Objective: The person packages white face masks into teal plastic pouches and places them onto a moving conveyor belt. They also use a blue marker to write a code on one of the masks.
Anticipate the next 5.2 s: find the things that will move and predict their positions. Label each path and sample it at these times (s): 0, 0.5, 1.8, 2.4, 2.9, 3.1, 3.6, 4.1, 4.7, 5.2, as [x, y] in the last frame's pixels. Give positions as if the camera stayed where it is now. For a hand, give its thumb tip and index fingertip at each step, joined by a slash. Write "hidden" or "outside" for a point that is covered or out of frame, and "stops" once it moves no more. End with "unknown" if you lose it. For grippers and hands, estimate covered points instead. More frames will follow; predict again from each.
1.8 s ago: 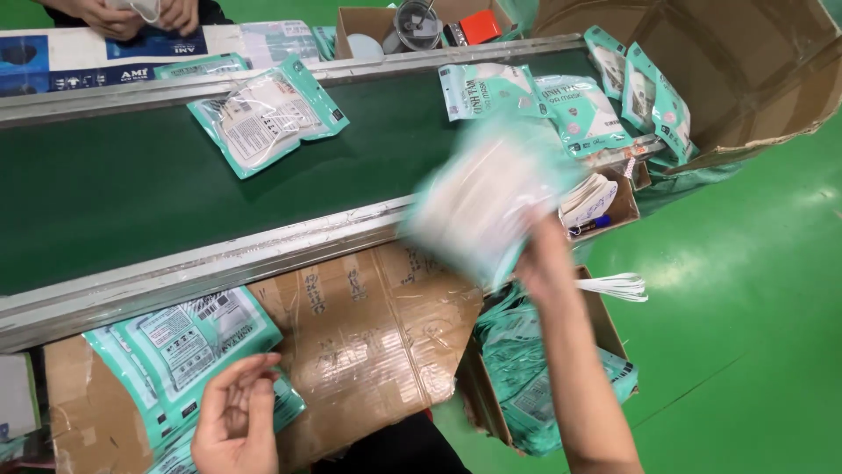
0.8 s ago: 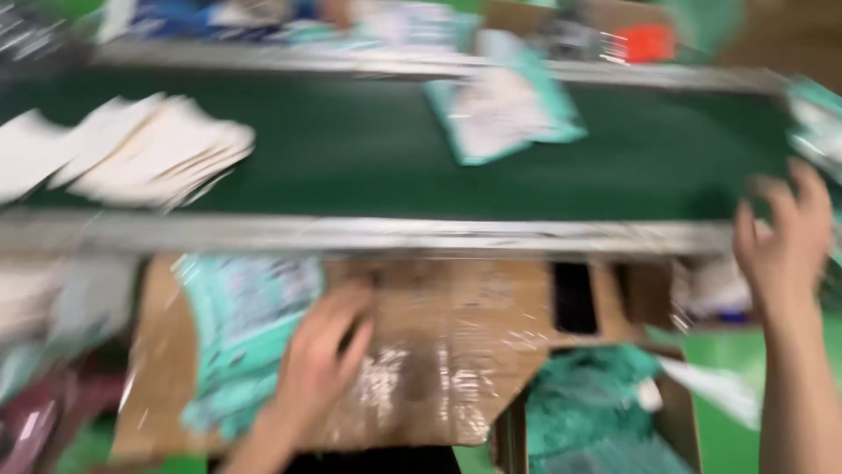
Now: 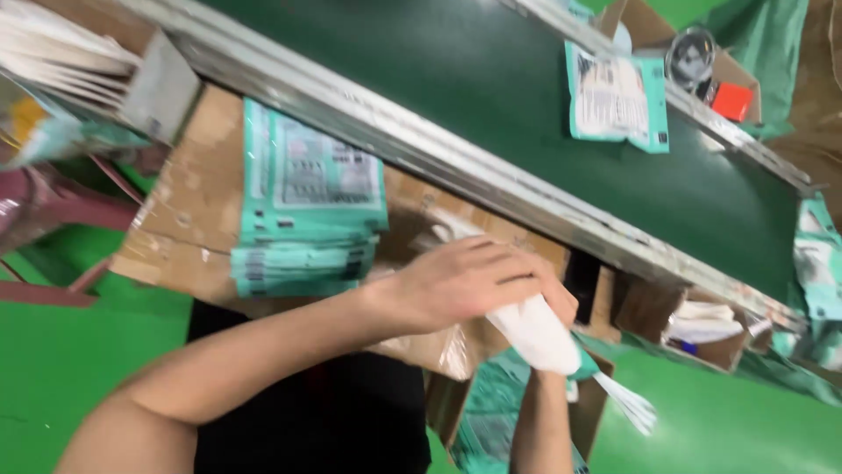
stack of white face masks: [520, 309] [473, 293] [400, 252] [418, 312] [461, 295] [468, 272] hidden hidden hidden hidden
teal plastic pouch: [326, 174] [326, 174] [321, 193] [403, 241] [438, 213] [447, 200] [476, 245] [484, 368] [492, 382] [458, 348]
left hand: [506, 293]/[537, 279] [452, 318]/[451, 245] [340, 224]/[345, 217] [408, 303]/[409, 300] [440, 296]/[438, 277] [437, 284]/[434, 267] [475, 393]/[480, 389] [444, 345]/[451, 333] [457, 365]/[455, 350] [414, 324]/[410, 291]
right hand: [503, 286]/[526, 257] [454, 312]/[530, 262] [446, 243]/[440, 223] [443, 288]/[458, 282] [472, 285]/[519, 258] [495, 297]/[508, 277] [495, 305]/[501, 294] [553, 367]/[590, 357] [553, 347]/[559, 339] [514, 346]/[517, 315]

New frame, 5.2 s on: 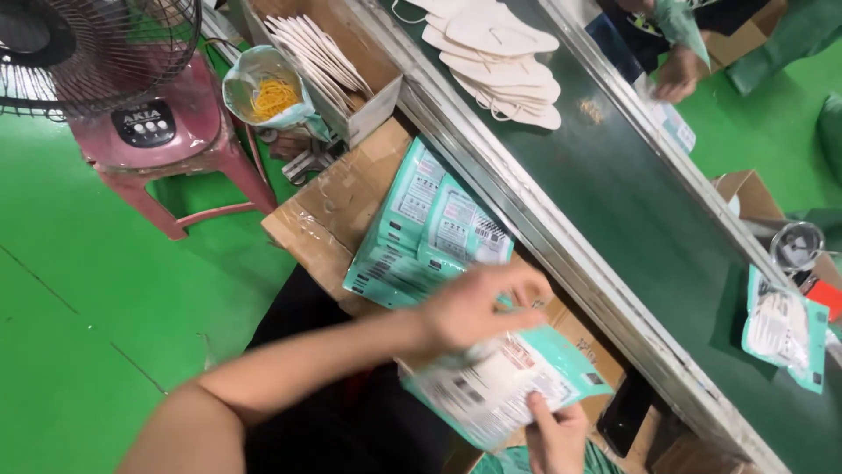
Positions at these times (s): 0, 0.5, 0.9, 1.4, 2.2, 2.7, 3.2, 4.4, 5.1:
bundle of spare white masks: [316, 63] [316, 63] [330, 96] [323, 86] [332, 107] [331, 116] [335, 116] [347, 91] [367, 74]
stack of white face masks: hidden hidden outside outside outside outside outside outside [661, 149]
left hand: [534, 316]/[537, 290] [252, 26]/outside [292, 78]/[314, 51] [302, 90]/[312, 15] [309, 98]/[324, 82] [301, 104]/[333, 81] [301, 100]/[338, 76] [324, 62]/[357, 31] [572, 159]/[595, 148]
right hand: [556, 400]/[564, 374] [606, 353]/[605, 339] [364, 157]/[383, 87] [348, 99]/[343, 49] [370, 105]/[368, 82] [351, 103]/[352, 89] [352, 95]/[355, 85] [356, 119]/[375, 58] [581, 358]/[612, 339]

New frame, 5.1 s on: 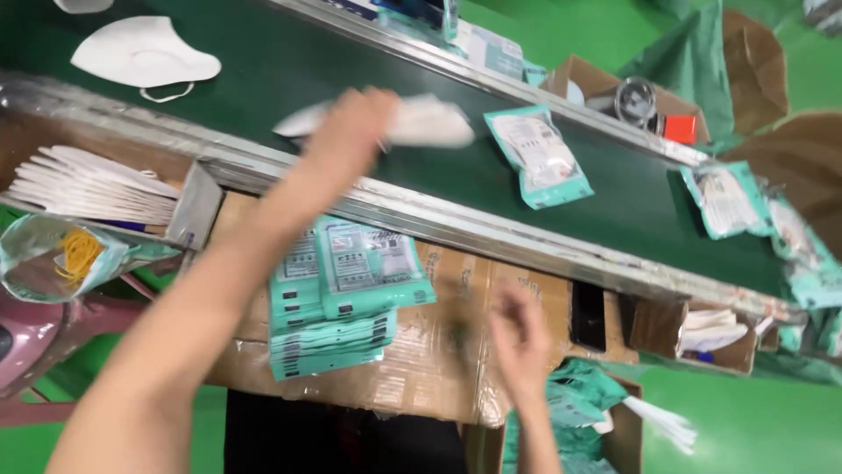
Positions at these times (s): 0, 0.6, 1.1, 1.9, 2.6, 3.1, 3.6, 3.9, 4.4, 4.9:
stack of white face masks: [388, 122] [498, 316] [490, 322] [470, 330] [449, 334] [447, 333] [463, 334] [477, 329] [566, 319] [510, 354]
teal plastic pouch: [372, 266] [372, 266] [372, 266] [372, 266] [372, 266] [372, 266] [372, 266] [372, 266] [447, 261] [444, 284]
left hand: [381, 137]/[394, 116] [474, 323]/[467, 291] [466, 356]/[461, 276] [437, 316]/[459, 314] [422, 328]/[450, 327] [422, 326]/[449, 322] [454, 341]/[448, 289] [452, 341]/[450, 296] [459, 302]/[460, 294] [432, 329]/[448, 318]
right hand: [487, 315]/[503, 283] [498, 345]/[520, 310] [471, 354]/[484, 316] [540, 337]/[541, 320] [479, 348]/[490, 329] [473, 348]/[478, 334] [456, 347]/[486, 300] [479, 340]/[478, 325] [577, 343]/[582, 334] [532, 353]/[532, 336]

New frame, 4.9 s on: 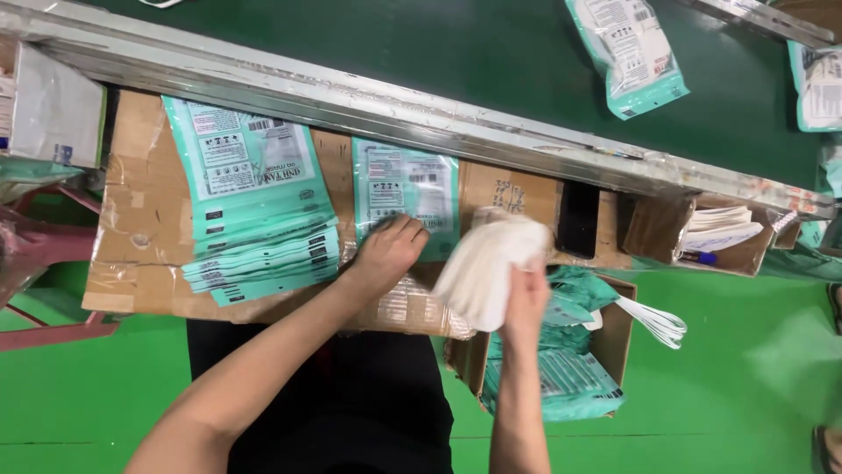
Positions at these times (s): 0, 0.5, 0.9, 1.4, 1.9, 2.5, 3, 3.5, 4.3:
stack of white face masks: [489, 267] [442, 280] [458, 263] hidden hidden hidden hidden hidden hidden
teal plastic pouch: [405, 198] [405, 198] [446, 201] [429, 195] [455, 283] [453, 305] [466, 328] [480, 329] hidden
left hand: [406, 249]/[421, 235] [425, 236]/[427, 231] [405, 236]/[387, 214] [426, 263]/[424, 241] [411, 308]/[428, 283] [383, 264]/[380, 253] [420, 293]/[419, 287] [451, 307]/[452, 296] [597, 158]/[601, 121]
right hand: [515, 264]/[516, 246] [457, 259]/[462, 257] [478, 251]/[483, 248] [457, 268]/[450, 251] [476, 302]/[494, 287] [524, 276]/[528, 277] [495, 298]/[498, 302] [482, 319]/[485, 311] [817, 249]/[841, 307]

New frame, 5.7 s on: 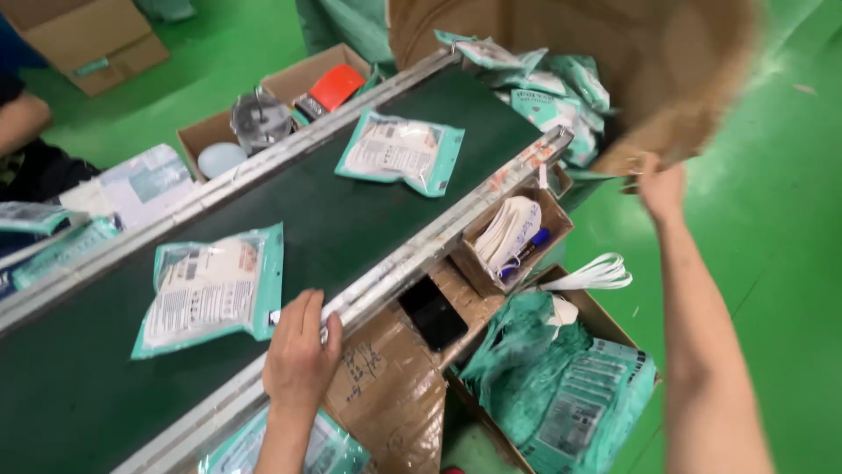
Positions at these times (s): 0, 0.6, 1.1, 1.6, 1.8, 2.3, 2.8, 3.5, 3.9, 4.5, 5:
teal plastic pouch: [283, 448] [283, 448] [283, 448] [283, 448] [283, 448] [283, 448] [283, 448] [283, 448] [283, 448] [236, 444] [238, 442]
stack of white face masks: hidden hidden hidden hidden hidden hidden outside [336, 427] [328, 451] [373, 400] [341, 445]
large round cardboard bin: [585, 72] [544, 66] [590, 64] [603, 76] [599, 77] [537, 35] stops
left hand: [331, 314]/[316, 294] [333, 316]/[320, 296] [334, 313]/[321, 291] [332, 311]/[321, 292] [331, 312]/[321, 293] [339, 311]/[335, 289] outside outside outside/[275, 438] outside/[278, 469] [284, 473]/[279, 469]
right hand: [639, 156]/[640, 166] [608, 138]/[611, 141] [644, 146]/[643, 140] [646, 126]/[653, 120] [651, 129]/[660, 122] [591, 172]/[584, 161] [519, 242]/[509, 235] [342, 436]/[325, 404] outside/[332, 393] [386, 397]/[385, 374] [341, 417]/[337, 405]

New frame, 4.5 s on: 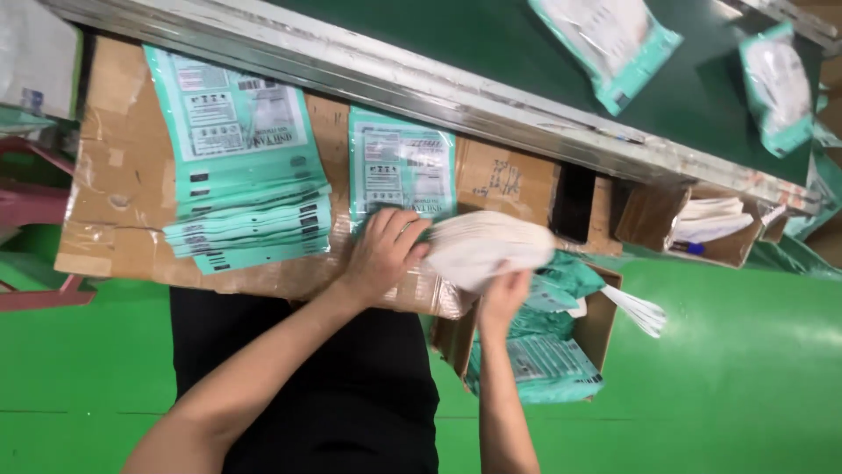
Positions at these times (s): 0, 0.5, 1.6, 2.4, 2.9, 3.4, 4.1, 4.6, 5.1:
teal plastic pouch: [401, 169] [403, 168] [413, 155] [418, 278] [453, 293] [413, 287] [702, 154] hidden hidden
stack of white face masks: [487, 248] [445, 250] [451, 219] hidden hidden hidden hidden hidden hidden
left hand: [425, 249]/[428, 221] [423, 227]/[424, 221] [426, 221]/[425, 207] [456, 295]/[467, 266] unknown
right hand: [504, 257]/[512, 241] [467, 234]/[469, 223] [472, 252]/[461, 235] [471, 310]/[482, 296] [519, 282]/[524, 286] [471, 313]/[475, 308] [592, 218]/[573, 192] [318, 138]/[311, 136] [332, 149]/[311, 123]

